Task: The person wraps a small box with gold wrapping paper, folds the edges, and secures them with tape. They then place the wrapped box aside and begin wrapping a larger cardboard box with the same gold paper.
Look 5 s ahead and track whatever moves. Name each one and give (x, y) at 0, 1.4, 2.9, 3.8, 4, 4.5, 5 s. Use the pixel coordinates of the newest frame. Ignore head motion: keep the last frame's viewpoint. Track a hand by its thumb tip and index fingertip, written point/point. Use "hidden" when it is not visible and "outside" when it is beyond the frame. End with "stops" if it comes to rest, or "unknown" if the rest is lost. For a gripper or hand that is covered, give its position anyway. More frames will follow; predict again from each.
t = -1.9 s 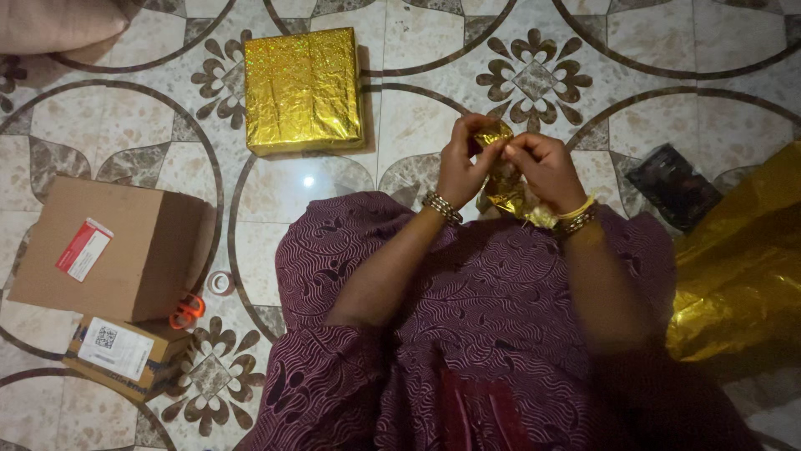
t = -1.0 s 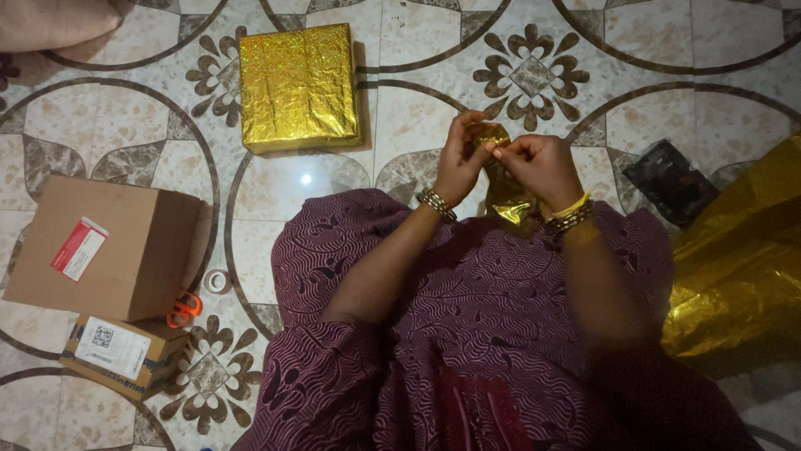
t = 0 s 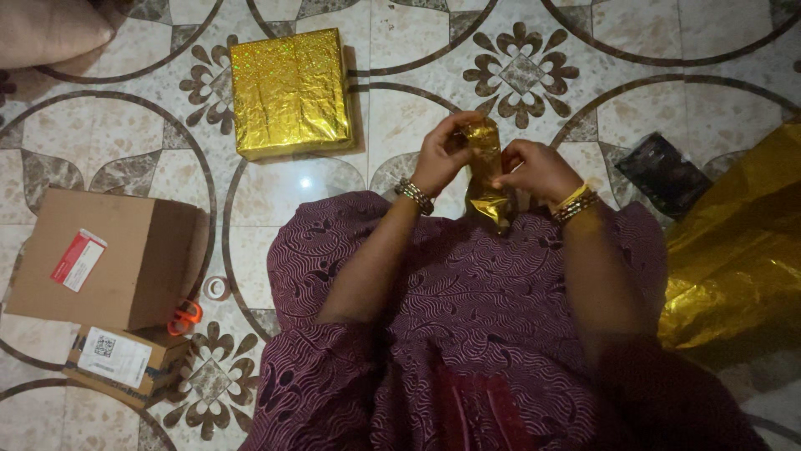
small narrow box wrapped in gold foil: (486, 175) (472, 135) (498, 141) (460, 139) (470, 171) (491, 178) (505, 192)
left hand: (476, 153)/(477, 117) (447, 166)/(449, 145) (447, 153)/(440, 119) (411, 147)/(404, 136) (419, 156)/(415, 168) (427, 167)/(430, 180) (442, 165)/(439, 171)
right hand: (496, 186)/(503, 165) (523, 175)/(557, 147) (523, 252)/(586, 184) (617, 207)/(610, 200) (567, 193)/(576, 194) (626, 183)/(630, 216) (591, 212)/(603, 188)

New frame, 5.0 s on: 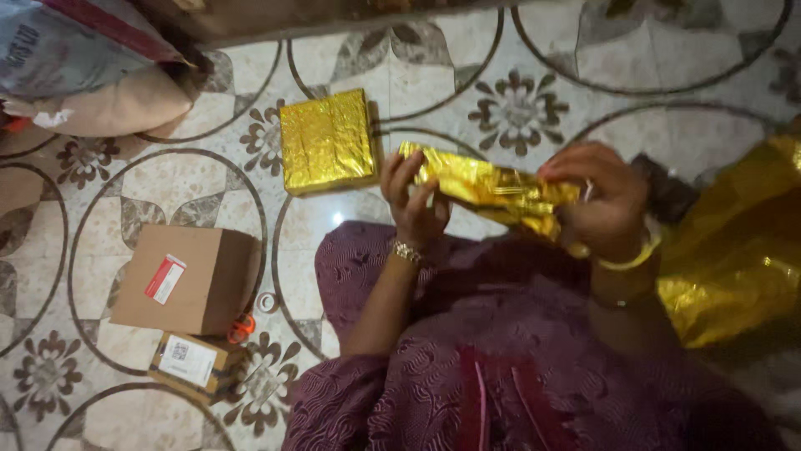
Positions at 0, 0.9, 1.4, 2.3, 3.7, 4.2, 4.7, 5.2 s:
small narrow box wrapped in gold foil: (486, 187) (492, 127) (478, 137) (480, 148) (483, 135) (473, 117) (469, 124) (470, 126)
left hand: (438, 176)/(433, 177) (466, 150)/(488, 155) (479, 165)/(461, 133) (474, 170)/(458, 138) (469, 163)/(455, 137) (471, 138)/(455, 114) (467, 134)/(460, 109) (469, 145)/(449, 117)
right hand: (554, 194)/(551, 169) (492, 137)/(492, 120) (467, 146)/(505, 116) (478, 157)/(486, 135) (475, 151)/(476, 138) (478, 132)/(494, 120) (476, 136)/(483, 115) (474, 133)/(482, 107)

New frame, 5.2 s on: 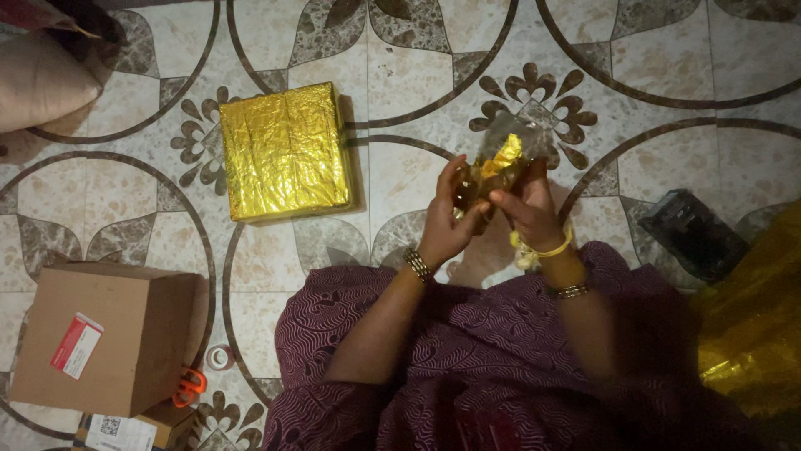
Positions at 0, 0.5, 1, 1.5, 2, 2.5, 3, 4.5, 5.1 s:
small narrow box wrapped in gold foil: (488, 178) (481, 172) (488, 174) (485, 182) (473, 183) (490, 206) (492, 210) (457, 198) (466, 211)
left hand: (486, 206)/(461, 159) (481, 204)/(454, 163) (471, 194)/(468, 165) (466, 198)/(472, 167) (468, 195)/(446, 164) (476, 203)/(479, 179) (484, 204)/(479, 174) (450, 181)/(461, 190) (467, 195)/(462, 187)
right hand: (493, 193)/(505, 150) (504, 171)/(531, 145) (514, 172)/(514, 164) (533, 162)/(527, 162) (508, 169)/(508, 161) (550, 155)/(548, 131) (551, 147)/(549, 144) (462, 202)/(468, 177) (472, 207)/(467, 181)

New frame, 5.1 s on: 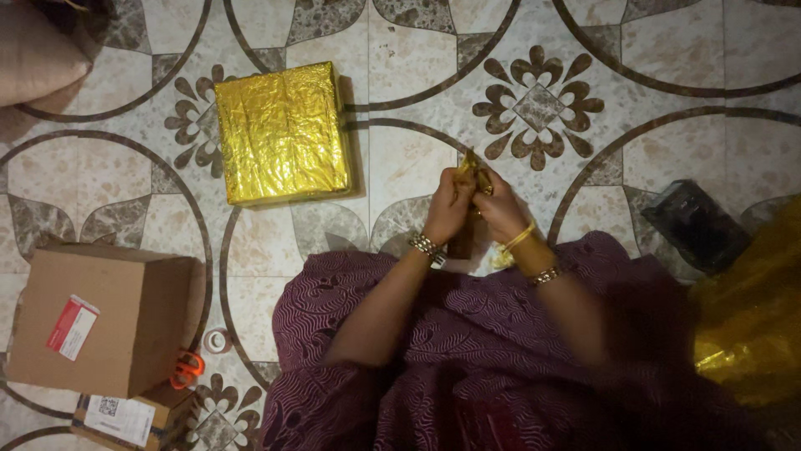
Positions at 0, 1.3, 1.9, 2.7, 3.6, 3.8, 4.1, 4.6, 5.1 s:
small narrow box wrapped in gold foil: (467, 198) (468, 189) (468, 180) (476, 188) (465, 176) (464, 178) (466, 186) (467, 177) (471, 179)
left hand: (469, 182)/(463, 174) (473, 198)/(465, 172) (466, 182)/(458, 158) (483, 202)/(477, 162) (476, 190)/(466, 156) (474, 191)/(464, 157) (475, 196)/(466, 161) (453, 184)/(450, 158) (462, 188)/(465, 166)
right hand: (473, 195)/(469, 167) (499, 159)/(495, 155) (480, 169)/(478, 158) (484, 166)/(506, 147) (500, 159)/(487, 158) (486, 165)/(475, 160) (485, 166)/(475, 168) (462, 183)/(472, 159) (476, 183)/(484, 153)

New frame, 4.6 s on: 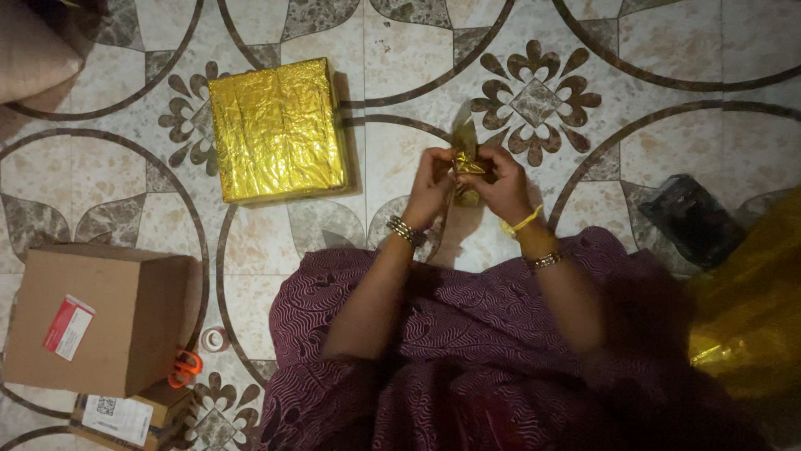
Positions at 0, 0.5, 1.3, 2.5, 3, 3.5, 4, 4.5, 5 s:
small narrow box wrapped in gold foil: (467, 172) (470, 174) (478, 173) (481, 171) (482, 172) (476, 176) (474, 161) (483, 160) (483, 164)
left hand: (452, 179)/(450, 152) (462, 183)/(465, 161) (461, 171)/(460, 154) (476, 187)/(467, 146) (472, 187)/(475, 157) (474, 182)/(478, 149) (471, 179)/(450, 132) (481, 184)/(461, 140) (481, 183)/(461, 145)
right hand: (461, 178)/(472, 154) (475, 178)/(484, 148) (497, 156)/(493, 155) (493, 165)/(495, 151) (496, 170)/(490, 152) (494, 173)/(481, 168) (494, 169)/(501, 149) (467, 188)/(499, 138) (480, 164)/(511, 150)

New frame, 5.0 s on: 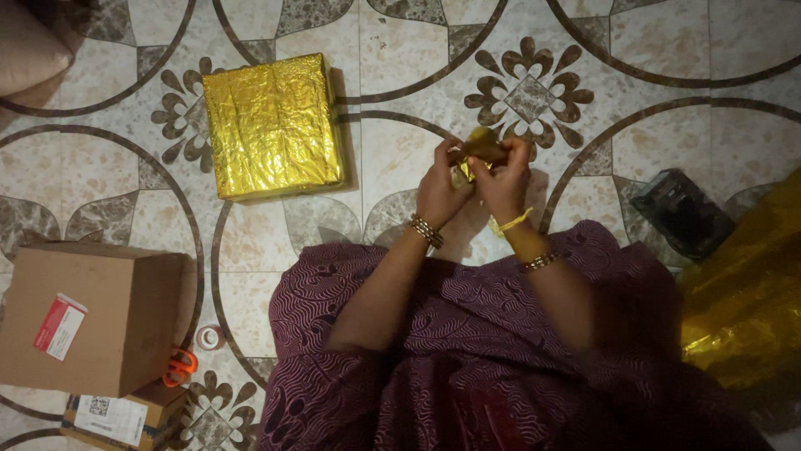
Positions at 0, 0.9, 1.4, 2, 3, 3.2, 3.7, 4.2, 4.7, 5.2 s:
small narrow box wrapped in gold foil: (476, 159) (475, 173) (471, 174) (466, 172) (461, 172) (461, 170) (461, 177) (457, 169) (466, 184) (466, 204)
left hand: (474, 178)/(453, 140) (460, 165)/(459, 159) (463, 171)/(466, 157) (469, 178)/(467, 152) (469, 177)/(450, 149) (468, 176)/(448, 146) (452, 162)/(455, 150) (470, 184)/(453, 135) (476, 174)/(461, 140) (464, 181)/(458, 166)
right hand: (472, 159)/(502, 144) (487, 180)/(482, 157) (485, 170)/(473, 154) (483, 164)/(477, 156) (470, 166)/(464, 163) (472, 159)/(477, 142) (463, 172)/(463, 156) (473, 166)/(467, 159) (480, 163)/(473, 153) (458, 245)/(466, 176)

